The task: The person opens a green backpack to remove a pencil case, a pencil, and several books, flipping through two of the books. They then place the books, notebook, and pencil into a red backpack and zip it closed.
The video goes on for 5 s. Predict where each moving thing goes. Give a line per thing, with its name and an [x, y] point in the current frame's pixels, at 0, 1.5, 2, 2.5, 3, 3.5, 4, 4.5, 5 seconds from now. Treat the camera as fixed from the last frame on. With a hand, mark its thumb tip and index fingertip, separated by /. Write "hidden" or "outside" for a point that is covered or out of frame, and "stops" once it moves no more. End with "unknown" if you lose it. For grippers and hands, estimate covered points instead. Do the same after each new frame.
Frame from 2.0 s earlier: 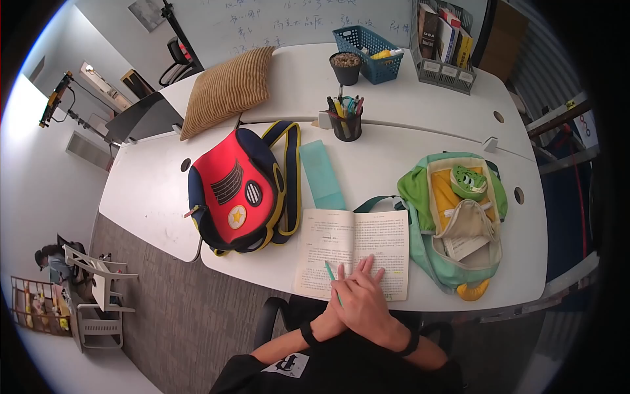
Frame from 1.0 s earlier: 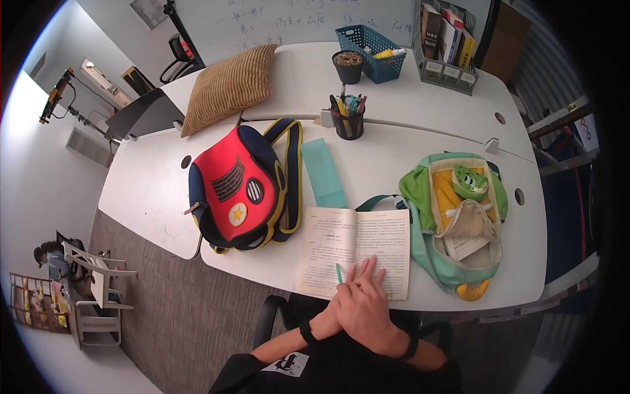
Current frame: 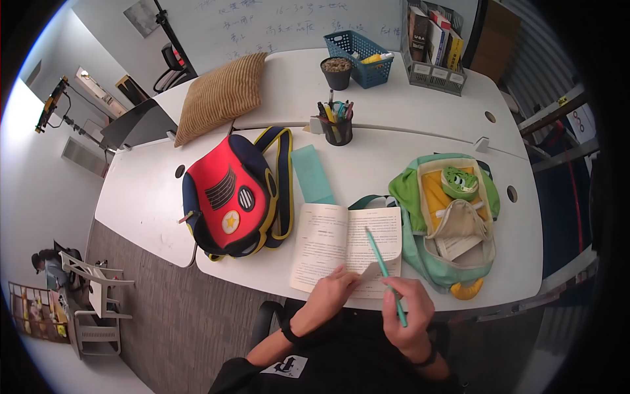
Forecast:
worn paperback book with creased cover: [346, 249] [336, 241] stops
teal pencil: [386, 277] [405, 279] [396, 265] [381, 261] [365, 260] [371, 258] [376, 259] [375, 260] [399, 261]
left hand: [357, 286]/[357, 279] [280, 266]/[272, 269] [344, 299]/[354, 269] [342, 297]/[354, 266] [343, 296]/[353, 264] [342, 296]/[355, 264] [342, 294]/[355, 266] [343, 287]/[351, 271] [327, 275]/[318, 274]
right hand: [388, 293]/[390, 281] [401, 274]/[406, 286] [398, 265]/[393, 267] [380, 262]/[377, 261] [363, 262]/[361, 260] [368, 260]/[369, 262] [373, 261]/[374, 266] [371, 264]/[372, 264] [399, 267]/[395, 260]

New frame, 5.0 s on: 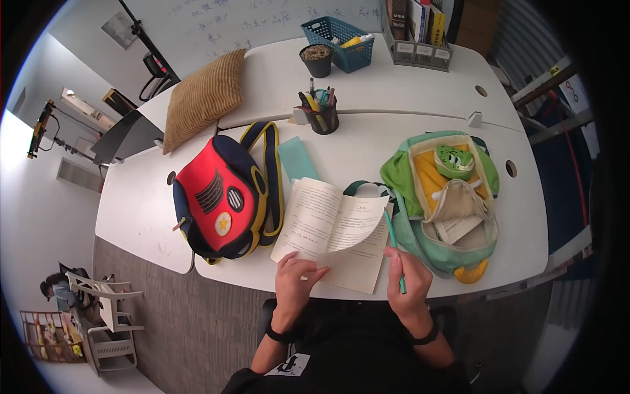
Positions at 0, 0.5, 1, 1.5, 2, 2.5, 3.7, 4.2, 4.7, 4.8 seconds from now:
worn paperback book with creased cover: [331, 234] [330, 234] [328, 236] [328, 238] [328, 236] [328, 236] [331, 236] [313, 230] [308, 236] [312, 237]
teal pencil: [395, 250] [388, 255] [374, 262] [364, 257] [368, 251] [371, 250] [378, 240] [345, 244] [378, 233] [377, 234]
left hand: [324, 270]/[315, 269] [283, 258]/[281, 257] [282, 260]/[278, 261] [273, 258]/[258, 255] [333, 289]/[340, 263] [334, 279]/[336, 270] [341, 275]/[339, 256] [328, 262]/[324, 257] [297, 245]/[308, 247] [303, 244]/[312, 246]
right hand: [395, 256]/[391, 250] [388, 259]/[385, 255] [371, 266]/[371, 263] [362, 270]/[362, 254] [367, 267]/[365, 250] [370, 265]/[369, 248] [368, 265]/[369, 246] [343, 274]/[337, 255] [359, 258]/[367, 239] [358, 260]/[366, 241]

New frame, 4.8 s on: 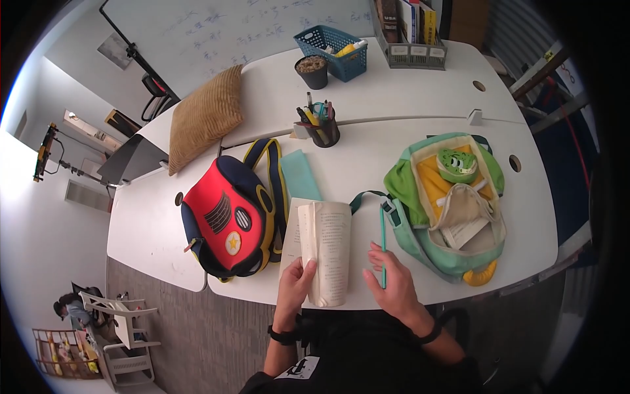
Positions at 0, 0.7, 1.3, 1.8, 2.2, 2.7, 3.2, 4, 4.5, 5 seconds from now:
worn paperback book with creased cover: [320, 252] [337, 248] [339, 247] [339, 245] [341, 245] [341, 245] [341, 247] [338, 249] [332, 254] [334, 259]
teal pencil: [383, 246] [401, 244] [406, 254] [390, 261] [396, 253] [381, 274] [403, 256] [397, 262] [364, 274] [371, 269]
left hand: [311, 259]/[321, 261] [304, 263]/[285, 252] [360, 295]/[359, 263] [358, 287]/[357, 267] [298, 269]/[298, 271] [340, 287]/[347, 283] [347, 288]/[339, 274] [359, 291]/[353, 277] [336, 277]/[330, 276] [336, 278]/[329, 284]
right hand: [365, 273]/[372, 254] [385, 267]/[389, 245] [394, 261]/[393, 251] [389, 267]/[385, 256] [393, 265]/[391, 255] [377, 271]/[385, 279] [388, 262]/[386, 257] [372, 278]/[387, 278] [346, 295]/[359, 294] [340, 295]/[356, 263]

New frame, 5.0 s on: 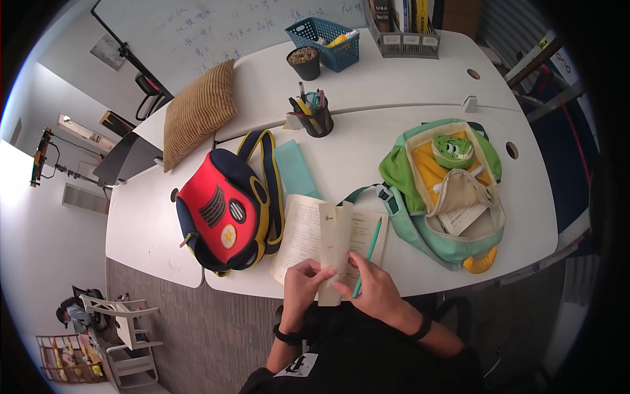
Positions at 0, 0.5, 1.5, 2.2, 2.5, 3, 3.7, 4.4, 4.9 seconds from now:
worn paperback book with creased cover: [330, 248] [329, 254] [331, 254] [331, 253] [331, 254] [331, 255] [333, 253] [331, 254] [352, 258]
teal pencil: [368, 257] [387, 249] [356, 263] [330, 268] [336, 262] [358, 249] [384, 252] [381, 259] [379, 253]
left hand: [333, 267]/[326, 274] [288, 256]/[281, 263] [289, 258]/[283, 262] [291, 259]/[283, 260] [288, 258]/[280, 260] [289, 259]/[277, 254] [305, 266]/[287, 251] [294, 258]/[278, 254] [322, 295]/[324, 267]
right hand: [338, 285]/[353, 251] [367, 270]/[375, 238] [349, 278]/[350, 257] [326, 282]/[322, 266] [331, 274]/[328, 259] [351, 264]/[350, 248] [383, 265]/[379, 253] [372, 268]/[374, 261] [370, 265]/[373, 257]

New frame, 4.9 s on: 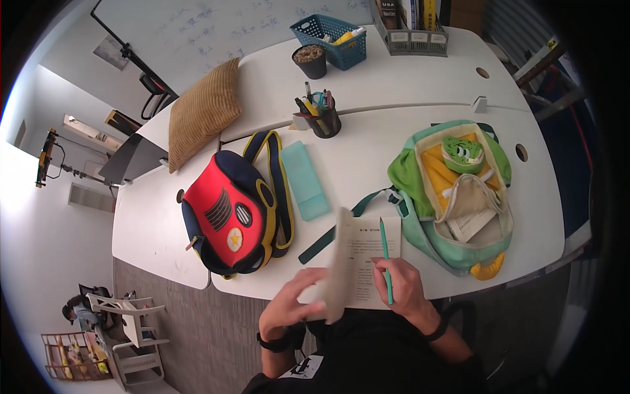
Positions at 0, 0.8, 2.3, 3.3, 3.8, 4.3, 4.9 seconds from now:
worn paperback book with creased cover: [359, 263] [361, 265] [336, 177] stops
teal pencil: [386, 260] [399, 259] [483, 223] [542, 311] [440, 267] [377, 284] [414, 277]
cream paperback book: [472, 226] [472, 226] [462, 226] [462, 274] [323, 260] [344, 279] [349, 274]
left hand: [328, 303]/[330, 274] [352, 281]/[333, 256] [373, 285]/[357, 252] [379, 306]/[382, 274] [320, 285]/[318, 274] [339, 295]/[339, 283] [329, 285]/[335, 284]
right hand: [377, 272]/[380, 265] [382, 272]/[389, 264] [456, 232]/[479, 213] [506, 321]/[512, 311] [409, 276]/[420, 258] [347, 325]/[365, 272] [380, 305]/[395, 266]

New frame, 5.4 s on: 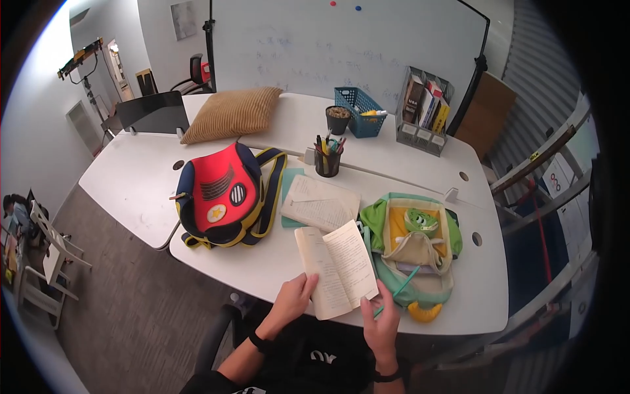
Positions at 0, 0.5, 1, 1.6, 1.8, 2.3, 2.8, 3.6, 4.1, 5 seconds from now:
teal pencil: [397, 292] [391, 283] [352, 248] [336, 264] [332, 266] [320, 268] [310, 275] [341, 243] [327, 186] [351, 216]
cream paperback book: [337, 269] [333, 263] [324, 251] [325, 266] [325, 268] [323, 270] [323, 270] [321, 271] [310, 267] [315, 264]
left hand: [315, 275]/[314, 285] [300, 270]/[303, 280] [298, 271]/[305, 277] [290, 273]/[286, 257] [288, 275]/[277, 254] [283, 278]/[269, 258] [282, 278]/[269, 256] [283, 281]/[272, 258] [271, 270]/[264, 253] [278, 259]/[282, 269]
right hand: [362, 302]/[378, 283] [357, 294]/[374, 274] [363, 274]/[358, 249] [338, 273]/[342, 261] [333, 272]/[333, 264] [326, 273]/[324, 260] [314, 282]/[309, 269] [344, 255]/[334, 240] [338, 180]/[327, 184] [347, 219]/[351, 218]

